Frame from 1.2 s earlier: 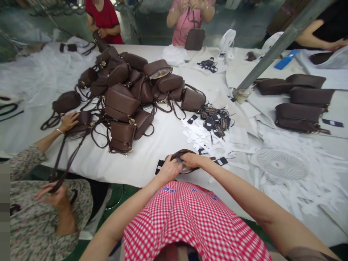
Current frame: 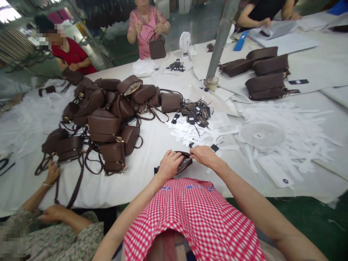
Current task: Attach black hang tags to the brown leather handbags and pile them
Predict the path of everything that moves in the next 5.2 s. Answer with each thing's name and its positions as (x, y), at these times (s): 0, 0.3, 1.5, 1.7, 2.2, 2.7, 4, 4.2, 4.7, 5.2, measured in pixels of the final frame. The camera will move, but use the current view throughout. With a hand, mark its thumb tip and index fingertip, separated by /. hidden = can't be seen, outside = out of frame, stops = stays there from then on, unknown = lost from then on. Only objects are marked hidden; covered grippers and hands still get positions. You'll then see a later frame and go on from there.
brown leather handbag: (179, 162) (178, 162) (178, 161) (177, 160) (173, 162) (175, 161) (171, 162) (170, 162) (166, 163) (165, 162)
left hand: (181, 163)/(185, 160) (182, 160)/(186, 158) (173, 154)/(174, 155) (174, 153)/(174, 154) (159, 157)/(158, 156) (184, 166)/(189, 162) (186, 160)/(186, 160) (184, 159)/(183, 161) (179, 160)/(180, 159) (179, 160)/(179, 159)
right hand: (191, 156)/(192, 156) (186, 155)/(187, 159) (185, 158)/(184, 156) (180, 161)/(179, 155) (178, 159)/(176, 159) (190, 157)/(185, 156) (188, 158)/(185, 150) (186, 157)/(187, 157) (185, 164)/(180, 157) (180, 164)/(175, 155)

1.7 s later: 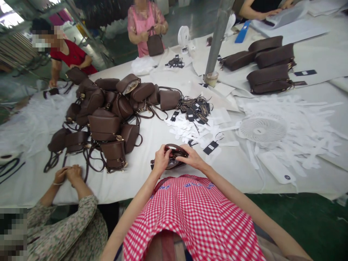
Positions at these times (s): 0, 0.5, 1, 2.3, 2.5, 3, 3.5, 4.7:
brown leather handbag: (174, 157) (170, 159) (173, 158) (168, 159) (168, 159) (164, 160) (163, 159) (177, 161)
left hand: (171, 150)/(171, 151) (156, 154)/(155, 154) (181, 163)/(186, 158) (184, 157)/(184, 157) (181, 156)/(181, 158) (177, 157)/(178, 156) (176, 157)/(177, 156) (163, 162)/(163, 164)
right hand: (176, 158)/(176, 151) (175, 156)/(174, 156) (187, 154)/(182, 152) (185, 154)/(182, 147) (183, 153)/(184, 154) (182, 161)/(177, 153) (178, 160)/(172, 152) (190, 153)/(188, 151)

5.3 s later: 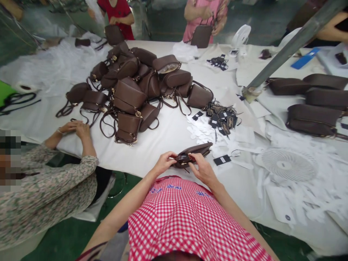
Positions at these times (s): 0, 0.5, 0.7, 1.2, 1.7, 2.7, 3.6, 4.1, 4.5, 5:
brown leather handbag: (191, 154) (194, 151) (195, 151) (198, 148) (198, 148) (201, 147) (201, 147) (202, 154) (197, 160) (200, 161)
left hand: (177, 162)/(178, 158) (181, 165)/(186, 161) (184, 165)/(188, 162) (188, 161)/(191, 160) (193, 164)/(195, 160) (195, 160)/(198, 159) (194, 160)/(194, 158) (190, 155)/(194, 156) (186, 154)/(192, 156) (194, 162)/(194, 160)
right hand: (191, 163)/(188, 156) (187, 164)/(183, 163) (189, 165)/(185, 165) (193, 157)/(192, 156) (196, 156)/(196, 159) (200, 161)/(198, 156) (201, 152)/(200, 154) (198, 155)/(199, 157) (193, 158)/(196, 159) (193, 162)/(191, 161)

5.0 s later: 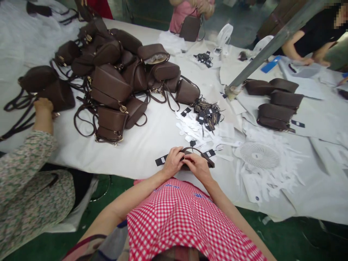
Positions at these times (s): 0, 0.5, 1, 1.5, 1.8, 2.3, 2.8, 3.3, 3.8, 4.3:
brown leather handbag: (191, 158) (194, 161) (196, 158) (194, 159) (193, 159) (189, 159) (185, 158) (183, 162) (183, 164) (186, 162)
left hand: (185, 160)/(186, 158) (188, 158)/(185, 160) (187, 156)/(185, 157) (190, 156)/(188, 159) (179, 149)/(176, 152) (175, 151)/(174, 155) (174, 152)/(173, 156) (175, 158)/(173, 161) (176, 161)/(175, 163) (178, 162)/(182, 159)
right hand: (184, 160)/(183, 159) (192, 163)/(192, 157) (194, 158)/(192, 157) (191, 157)/(189, 158) (190, 159)/(190, 161) (201, 164)/(197, 155) (200, 162)/(198, 162) (181, 161)/(176, 154) (178, 163)/(175, 158) (184, 164)/(183, 159)

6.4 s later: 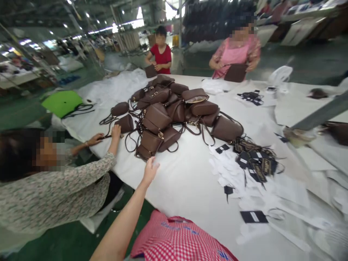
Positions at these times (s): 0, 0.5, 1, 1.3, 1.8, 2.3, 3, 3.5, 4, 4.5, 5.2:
brown leather handbag: (149, 146) (149, 145) (167, 166) (193, 192) (200, 189) (200, 190) (198, 190) stops
black hang tag: (254, 217) (254, 217) (254, 217) (254, 217) (254, 217) (254, 218) (255, 221) (201, 211) (198, 220) (204, 213) (202, 209)
left hand: (158, 164)/(155, 158) (147, 148)/(150, 150) (159, 174)/(157, 169) (184, 184)/(182, 187) (192, 187)/(200, 182) (191, 201)/(202, 198) (212, 216)/(210, 224) (195, 216)/(194, 224) (181, 201)/(183, 207) (176, 190)/(183, 183) (175, 185)/(175, 178)

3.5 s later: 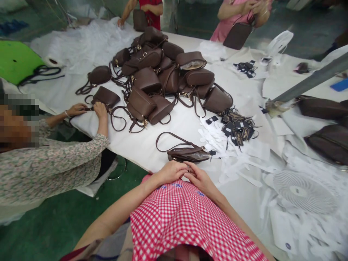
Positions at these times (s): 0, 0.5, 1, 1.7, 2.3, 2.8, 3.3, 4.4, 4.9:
black hang tag: (190, 170) (187, 176) (192, 171) (191, 168) (190, 166) hidden hidden hidden hidden
left hand: (187, 172)/(186, 178) (174, 163)/(176, 167) (170, 155)/(176, 149) (168, 152)/(168, 146) (169, 151)/(168, 147) (168, 149)/(169, 146) (170, 155)/(169, 148) (164, 153)/(164, 147) (167, 152)/(168, 149)
right hand: (184, 174)/(180, 166) (181, 167)/(183, 172) (181, 165)/(180, 167) (172, 153)/(172, 153) (171, 152)/(172, 153) (171, 149)/(174, 151) (170, 151)/(174, 152) (168, 151)/(169, 152) (171, 149)/(170, 150)

